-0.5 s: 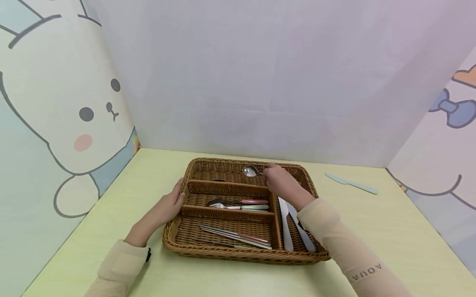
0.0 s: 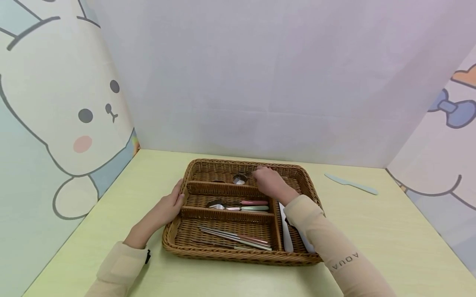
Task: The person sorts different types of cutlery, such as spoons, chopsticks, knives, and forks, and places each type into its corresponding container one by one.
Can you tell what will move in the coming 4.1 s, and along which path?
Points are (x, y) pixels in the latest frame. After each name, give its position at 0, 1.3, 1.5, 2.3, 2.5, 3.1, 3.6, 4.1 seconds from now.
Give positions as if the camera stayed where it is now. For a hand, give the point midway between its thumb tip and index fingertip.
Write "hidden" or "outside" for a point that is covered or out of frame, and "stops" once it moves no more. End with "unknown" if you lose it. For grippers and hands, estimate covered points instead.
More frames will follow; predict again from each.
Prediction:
metal spoon: (241, 179) (221, 183) (220, 183) stops
right hand: (257, 183) (246, 187) (246, 186) (250, 190) (250, 187) (260, 177) (282, 166) (312, 164)

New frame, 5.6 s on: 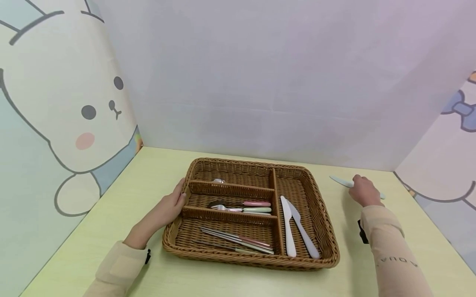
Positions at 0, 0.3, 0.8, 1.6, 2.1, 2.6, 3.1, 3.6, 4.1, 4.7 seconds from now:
light blue plastic knife: (355, 186) (355, 186) (355, 188) (354, 192) (355, 191) (354, 188) (349, 188) (333, 191) (313, 199) (302, 209)
right hand: (359, 187) (361, 188) (362, 193) (364, 197) (365, 196) (363, 197) (357, 196) (341, 198) (322, 208) (308, 217)

